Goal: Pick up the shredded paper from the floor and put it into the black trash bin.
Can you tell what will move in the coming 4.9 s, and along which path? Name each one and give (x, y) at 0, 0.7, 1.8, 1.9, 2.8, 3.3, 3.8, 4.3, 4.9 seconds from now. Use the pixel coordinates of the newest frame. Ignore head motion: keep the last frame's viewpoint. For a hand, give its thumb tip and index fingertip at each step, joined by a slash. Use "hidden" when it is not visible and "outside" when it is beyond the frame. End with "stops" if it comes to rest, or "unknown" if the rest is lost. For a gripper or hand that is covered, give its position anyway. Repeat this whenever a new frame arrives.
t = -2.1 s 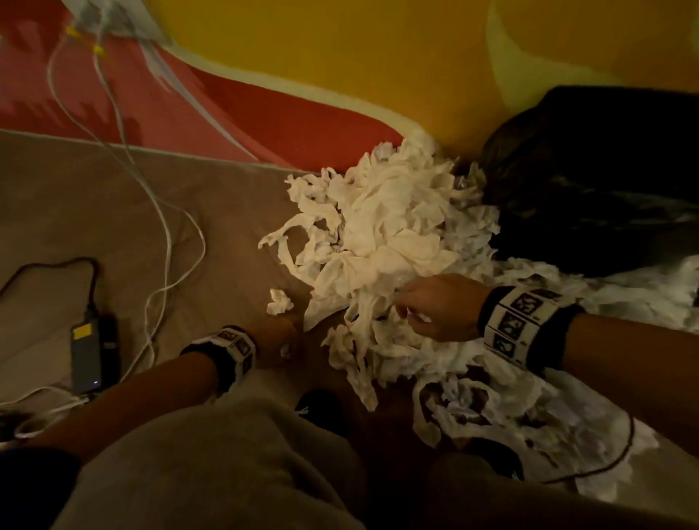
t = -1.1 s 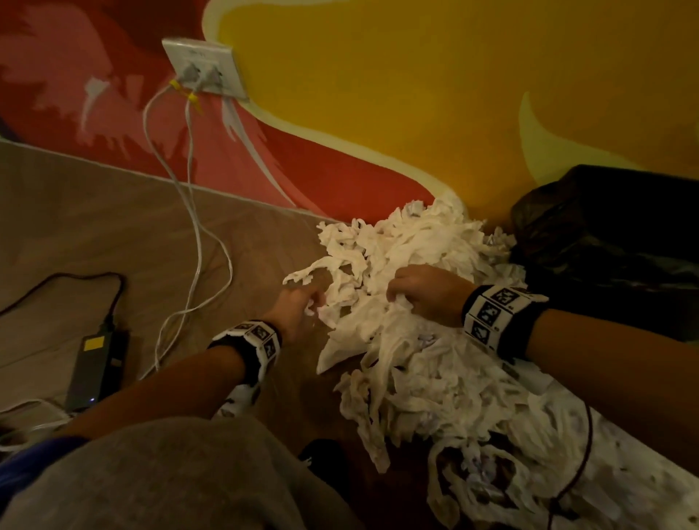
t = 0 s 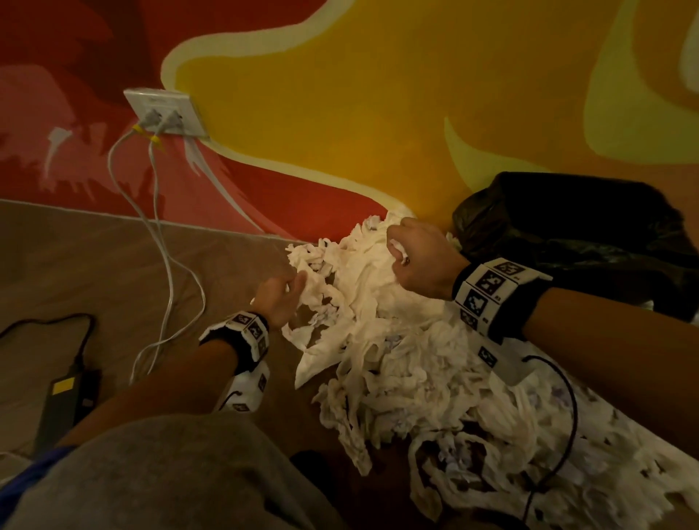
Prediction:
small crumpled white paper wad: (287, 288) (304, 301) (326, 219) (345, 195) (521, 77) (568, 141) (600, 161) (584, 191) hidden
handful of white shredded paper: (399, 250) (374, 245) (409, 270) (420, 251) (669, 96) (649, 171) (665, 200) (631, 195) (606, 215)
left hand: (305, 271)/(302, 298) (314, 301)/(303, 300) (340, 228)/(334, 244) (365, 188)/(338, 221) (514, 45)/(495, 89) (580, 142)/(587, 148) (602, 123)/(565, 168) (565, 207)/(569, 191) (535, 173)/(552, 184)
right hand: (397, 259)/(398, 258) (377, 268)/(358, 251) (397, 284)/(405, 273) (404, 263)/(412, 255) outside/(671, 65) (648, 174)/(624, 179) (655, 158)/(678, 190) (631, 190)/(626, 188) (592, 197)/(568, 203)

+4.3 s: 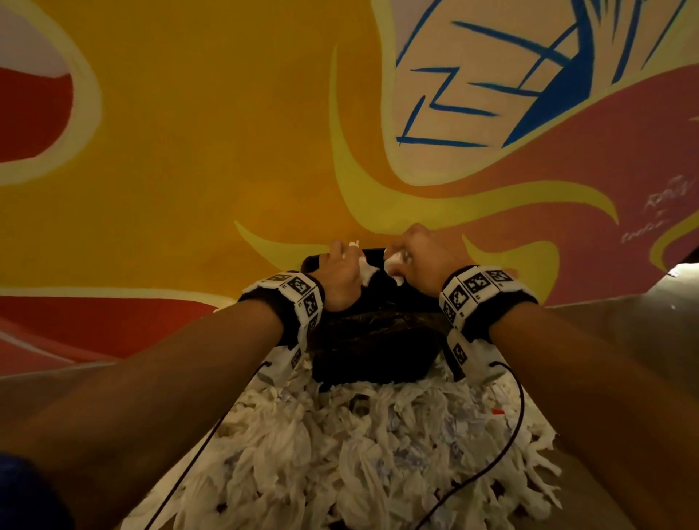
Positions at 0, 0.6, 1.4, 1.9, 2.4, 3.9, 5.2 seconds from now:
handful of white shredded paper: (394, 266) (394, 283) (394, 304) stops
handful of white shredded paper: hidden hidden hidden hidden hidden (241, 316) (242, 360)
left hand: (356, 282)/(358, 266) (313, 264)/(330, 270) (100, 396)/(124, 380) (137, 421)/(147, 393) (150, 355)/(140, 383) (229, 352)/(229, 349) (212, 354)/(215, 337)
right hand: (393, 262)/(391, 260) (368, 273)/(355, 279) (174, 360)/(162, 362) (184, 372)/(190, 369) (162, 338)/(188, 339) (252, 308)/(235, 308) (231, 373)/(235, 358)

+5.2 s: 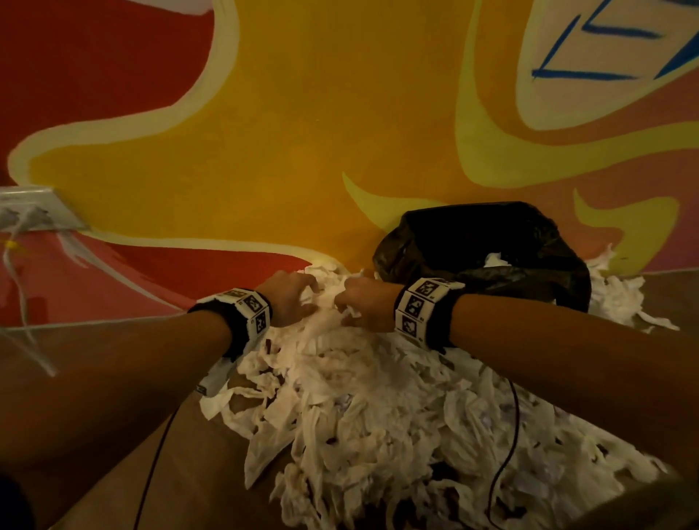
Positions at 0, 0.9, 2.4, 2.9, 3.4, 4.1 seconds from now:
handful of white shredded paper: (309, 294) (274, 234) (381, 217) (423, 203) (455, 218) (469, 219)
handful of white shredded paper: (347, 311) (353, 226) (414, 200) (488, 202) (542, 191) hidden
left hand: (318, 305)/(316, 290) (290, 238)/(281, 243) (424, 235)/(413, 233) (442, 159)/(436, 187) (465, 220)/(475, 201) (474, 183)/(467, 215)
right hand: (340, 322)/(339, 309) (347, 219)/(332, 218) (421, 158)/(412, 167) (478, 203)/(476, 197) (515, 185)/(511, 188) (515, 213)/(513, 236)

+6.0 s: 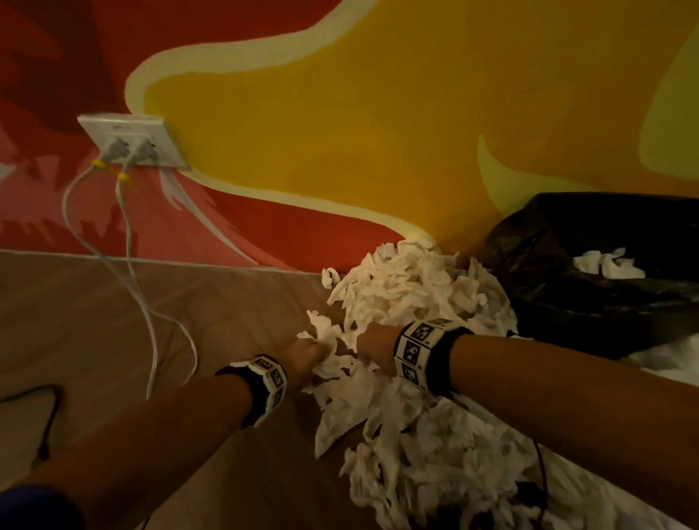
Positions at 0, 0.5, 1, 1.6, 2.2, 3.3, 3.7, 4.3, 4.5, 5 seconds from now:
handful of white shredded paper: (320, 331) (317, 335) (290, 325) (333, 349) (313, 334) (369, 370) (378, 282) (460, 231) (499, 244) (541, 217)
handful of white shredded paper: hidden hidden hidden (406, 285) (411, 315) (434, 281) (480, 238) (555, 278) (579, 281) (671, 255)
left hand: (322, 358)/(320, 358) (336, 314)/(326, 331) (296, 306)/(304, 318) (337, 350)/(343, 315) (363, 295)/(347, 309) (380, 381)/(377, 367) (395, 297)/(386, 293) (513, 251)/(471, 257) (489, 267)/(476, 245) (563, 196)/(583, 194)
right hand: (369, 353)/(366, 350) (355, 365)/(361, 352) (358, 371)/(354, 359) (389, 287)/(386, 296) (404, 319)/(397, 328) (412, 275)/(425, 298) (498, 262)/(481, 235) (549, 214)/(579, 260) (572, 226)/(593, 232) (691, 180)/(675, 184)

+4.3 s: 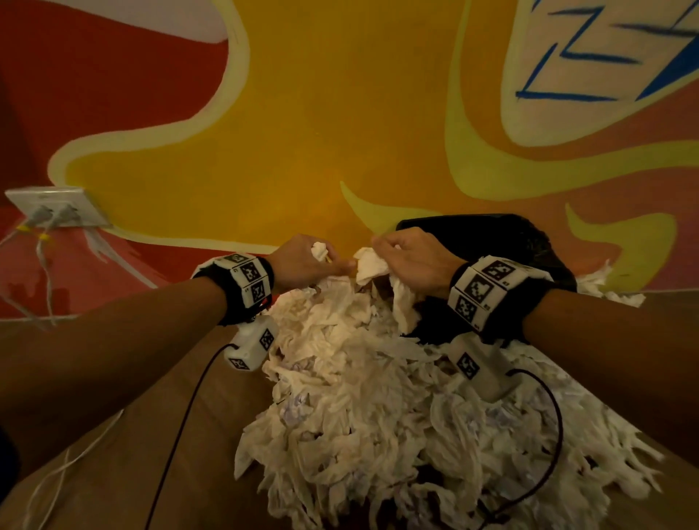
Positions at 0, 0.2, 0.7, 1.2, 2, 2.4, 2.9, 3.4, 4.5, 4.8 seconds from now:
handful of white shredded paper: (321, 252) (353, 260) (383, 236) (436, 206) hidden hidden hidden hidden hidden hidden
handful of white shredded paper: (382, 279) (404, 279) (468, 254) (502, 227) hidden hidden hidden hidden hidden hidden
left hand: (358, 263)/(337, 273) (352, 279)/(332, 262) (392, 220)/(408, 217) (435, 189)/(445, 208) (352, 229)/(363, 237) (306, 279)/(317, 273) (318, 320)/(328, 290) (320, 307)/(318, 311) (300, 291)/(284, 288) (291, 288)/(276, 296)
right hand: (371, 233)/(394, 263) (392, 240)/(406, 243) (460, 202)/(461, 205) (521, 197)/(509, 215) (444, 236)/(436, 243) (366, 272)/(356, 282) (373, 313)/(363, 306) (363, 345)/(354, 330) (332, 346)/(352, 319) (346, 340)/(350, 329)

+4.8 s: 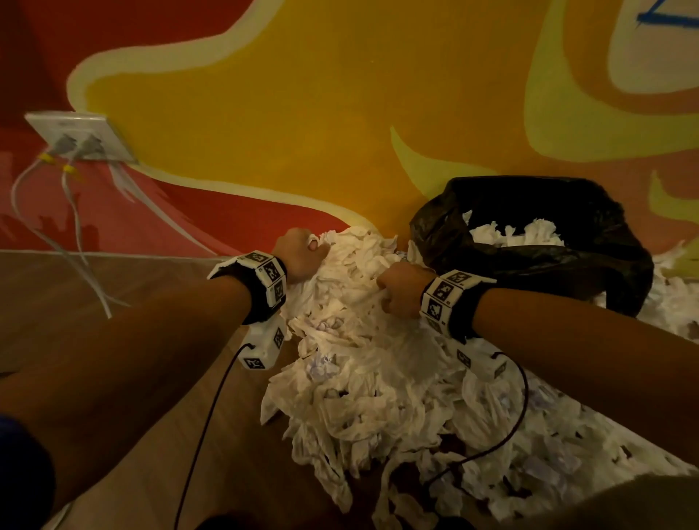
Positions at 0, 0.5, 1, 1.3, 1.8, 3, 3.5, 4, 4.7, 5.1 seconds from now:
handful of white shredded paper: (315, 242) (327, 239) (341, 236) (350, 234) (357, 205) (424, 227) (420, 205) (459, 193) (517, 206) hidden
handful of white shredded paper: hidden (387, 254) (387, 255) (413, 229) (445, 197) (449, 200) (494, 234) (542, 197) (602, 181) (578, 214)
left hand: (326, 244)/(310, 251) (350, 218)/(320, 246) (387, 210)/(338, 235) (383, 251)/(343, 255) (368, 216)/(371, 226) (455, 148)/(461, 214) (443, 190)/(428, 197) (483, 202)/(475, 194) (512, 197)/(514, 203) (507, 222)/(520, 207)
right hand: (379, 303)/(383, 292) (383, 274)/(372, 260) (368, 263)/(382, 273) (410, 221)/(418, 242) (438, 190)/(431, 194) (441, 192)/(443, 209) (493, 185)/(474, 173) (517, 171)/(529, 180) (610, 172)/(602, 184) (609, 223)/(588, 201)

